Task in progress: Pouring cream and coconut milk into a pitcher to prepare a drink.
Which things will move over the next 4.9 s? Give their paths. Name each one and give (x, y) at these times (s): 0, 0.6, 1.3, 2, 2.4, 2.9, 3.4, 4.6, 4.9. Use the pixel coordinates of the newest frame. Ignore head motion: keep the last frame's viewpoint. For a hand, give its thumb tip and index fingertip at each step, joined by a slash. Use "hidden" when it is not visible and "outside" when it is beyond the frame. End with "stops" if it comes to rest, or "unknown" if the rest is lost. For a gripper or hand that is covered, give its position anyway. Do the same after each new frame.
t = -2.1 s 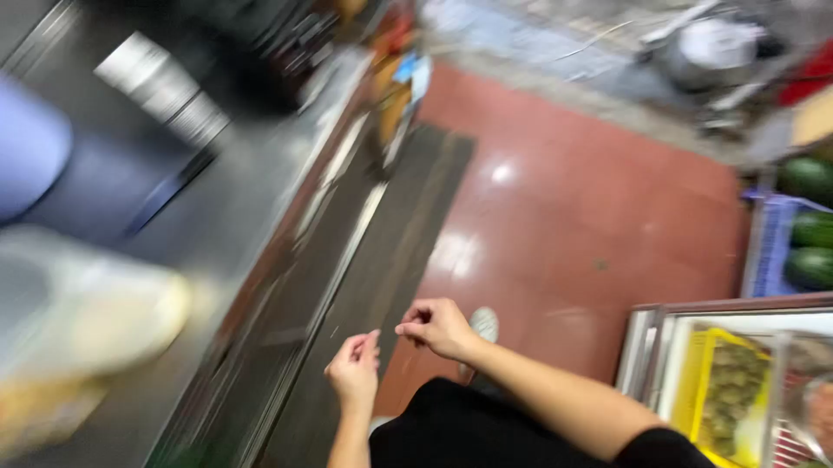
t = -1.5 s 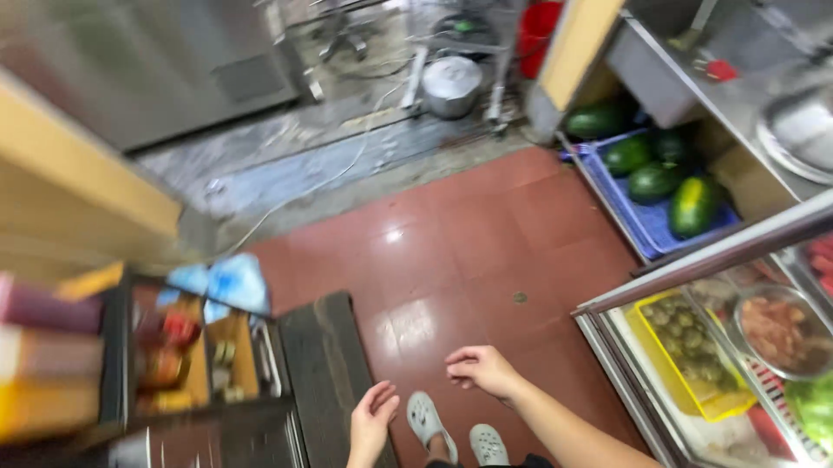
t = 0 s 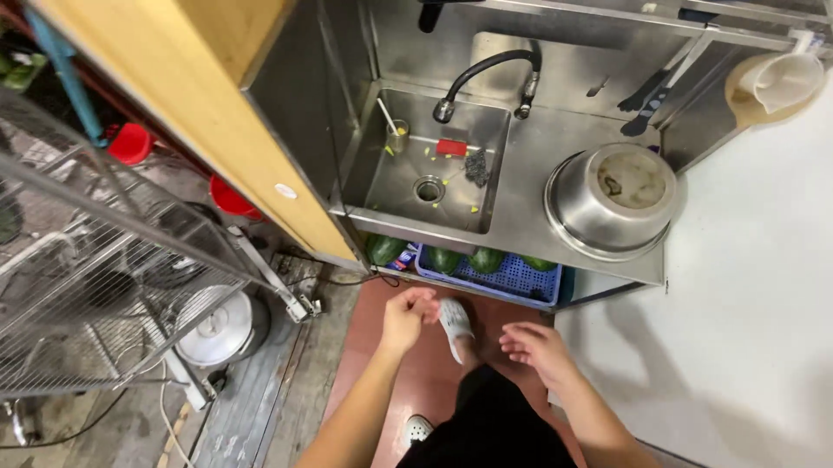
black flexible faucet: (484, 65) (484, 65) (484, 65) hidden hidden (469, 90) stops
left hand: (428, 296)/(432, 302) (429, 164)/(433, 161) (420, 153)/(421, 152) (403, 194)/(406, 195) (407, 198)/(410, 198) (438, 177)/(445, 176) (450, 179)/(451, 176) outside outside
right hand: (513, 329)/(505, 329) (535, 118)/(526, 124) (447, 145)/(446, 143) (442, 113)/(443, 107) (468, 123)/(472, 127) (461, 152)/(456, 133) (524, 118)/(523, 125) outside outside

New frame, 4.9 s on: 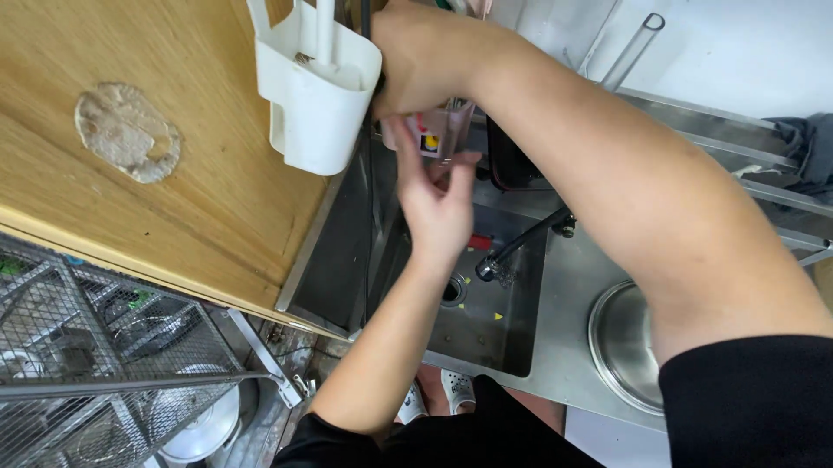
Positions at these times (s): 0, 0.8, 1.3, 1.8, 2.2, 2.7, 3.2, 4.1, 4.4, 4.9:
green plastic ladle: hidden hidden hidden (588, 29) (520, 211) outside outside outside outside outside
yellow strainer: hidden (459, 41) (452, 20) (452, 55) (437, 135) hidden hidden hidden hidden hidden
left hand: (464, 158)/(390, 115) (516, 131)/(457, 79) (475, 112)/(463, 90) (470, 113)/(430, 87) (464, 274)/(464, 251) outside outside outside outside outside

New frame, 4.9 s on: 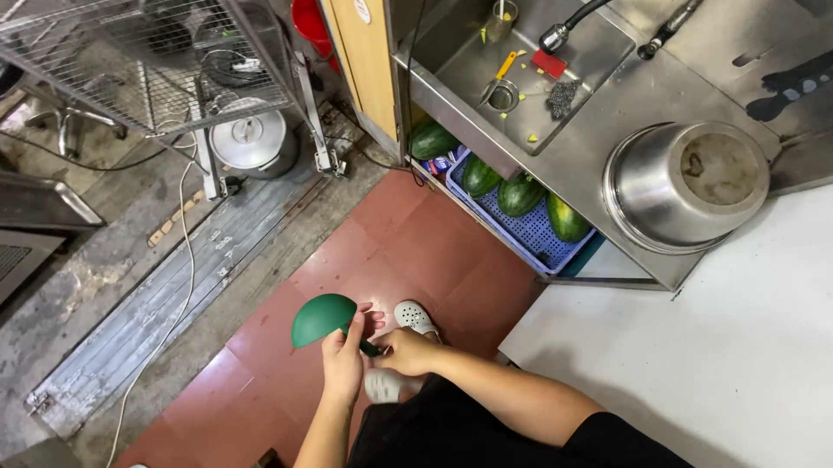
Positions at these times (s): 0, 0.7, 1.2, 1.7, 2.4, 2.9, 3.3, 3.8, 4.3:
green plastic ladle: (338, 329) (377, 223) (415, 190) (348, 241) outside outside outside outside outside
small yellow-handled knife: (502, 74) (502, 74) (507, 82) (512, 87) (192, 445) outside outside outside outside
left hand: (355, 316)/(370, 310) (398, 208)/(403, 217) (421, 161)/(427, 164) (348, 242)/(358, 242) outside outside outside outside outside
right hand: (374, 370)/(368, 362) (501, 96)/(498, 95) (516, 83)/(517, 78) (504, 109)/(513, 106) (218, 443)/(217, 430) outside outside outside outside

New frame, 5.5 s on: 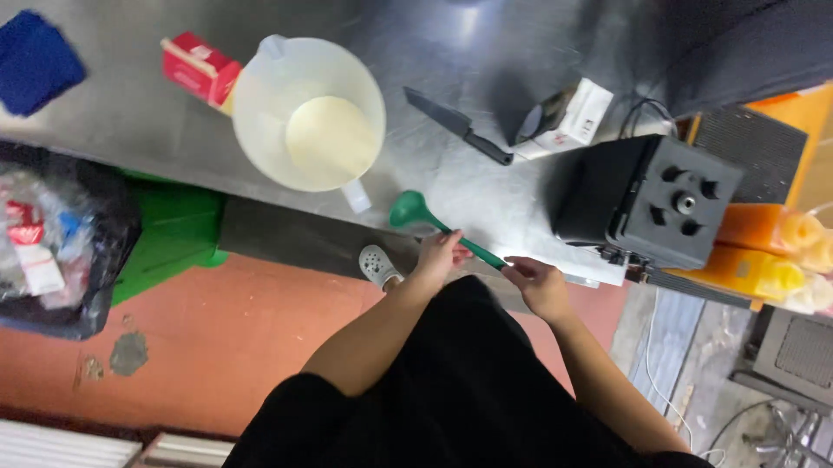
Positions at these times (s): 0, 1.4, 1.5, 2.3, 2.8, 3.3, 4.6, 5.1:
green plastic ladle: (442, 227) (431, 181) stops
white and brown coconut milk carton: (562, 120) (470, 213) (439, 219) (423, 198) (446, 68) (396, 49) stops
red and yellow cream carton: (202, 72) (202, 72) (202, 72) (202, 72) (202, 72) (197, 69) (221, 123) (199, 119)
left hand: (457, 231)/(461, 238) (478, 232)/(462, 203) (444, 239)/(429, 215) (426, 218)/(406, 168) (229, 168)/(210, 152) (222, 91)/(163, 23) (212, 150)/(206, 127) (199, 136)/(208, 118)
right hand: (506, 270)/(508, 258) (517, 197)/(516, 188) (464, 216)/(472, 198) (430, 216)/(429, 172) (443, 89)/(480, 50) (397, 106)/(421, 102) (233, 151)/(233, 123) (197, 145)/(197, 114)

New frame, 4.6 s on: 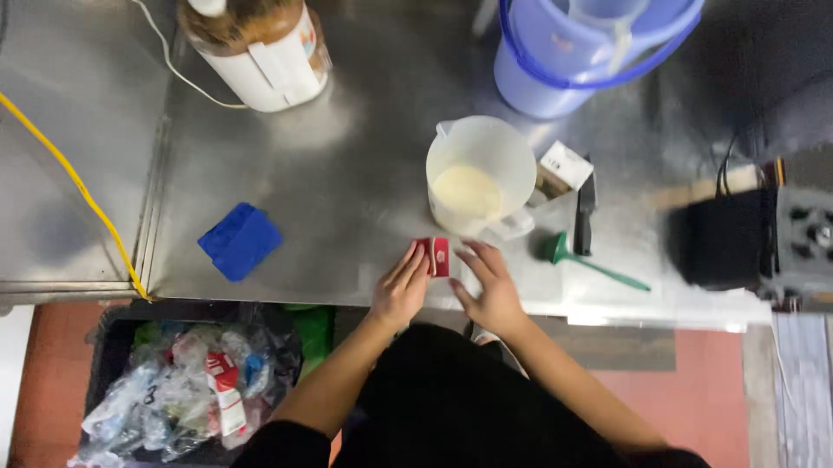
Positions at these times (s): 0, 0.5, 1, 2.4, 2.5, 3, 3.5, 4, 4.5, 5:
red and yellow cream carton: (436, 257) (422, 258) (424, 260) (427, 266) (425, 266) (429, 269) (424, 271) (423, 259) (428, 264) (427, 273)
left hand: (429, 279)/(426, 262) (414, 271)/(422, 255) (419, 270)/(420, 262) (419, 258)/(418, 266) (418, 258)/(417, 264) (423, 262)/(418, 270) (419, 268)/(413, 275) (403, 254)/(396, 265) (407, 259)/(398, 270) (412, 302)/(404, 242)
right hand: (466, 278)/(471, 257) (425, 278)/(430, 255) (427, 278)/(431, 269) (444, 260)/(442, 270) (439, 260)/(440, 268) (435, 263)/(438, 272) (437, 269)/(445, 278) (451, 256)/(459, 267) (449, 266)/(459, 281) (445, 285)/(452, 271)

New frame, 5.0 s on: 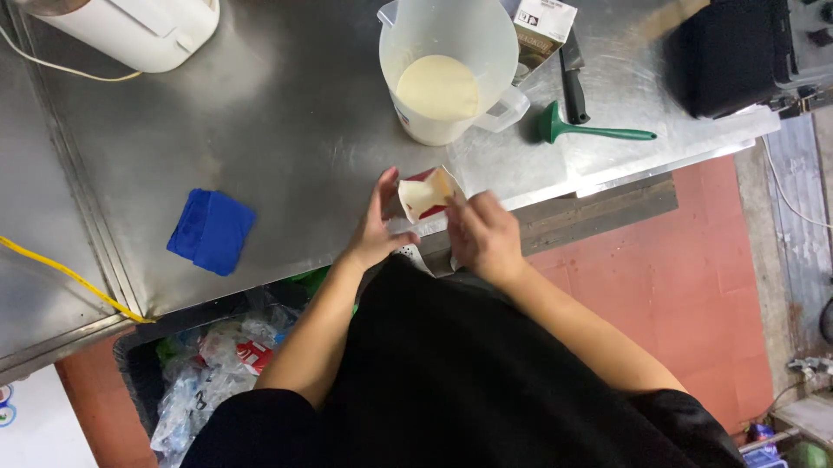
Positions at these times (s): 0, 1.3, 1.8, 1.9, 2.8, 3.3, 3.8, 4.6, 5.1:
red and yellow cream carton: (427, 198) (443, 205) (484, 181) (506, 166) (530, 27) (451, 40) (444, 60) (466, 44) (482, 31)
left hand: (420, 233)/(388, 171) (445, 230)/(433, 185) (506, 211)/(475, 159) (529, 193)/(496, 128) (399, 88)/(378, 72) stops
right hand: (452, 205)/(456, 187) (440, 222)/(445, 188) (496, 243)/(497, 182) (519, 237)/(522, 166) (590, 34)/outside (464, 40)/outside (442, 53)/outside (471, 42)/outside (489, 40)/outside

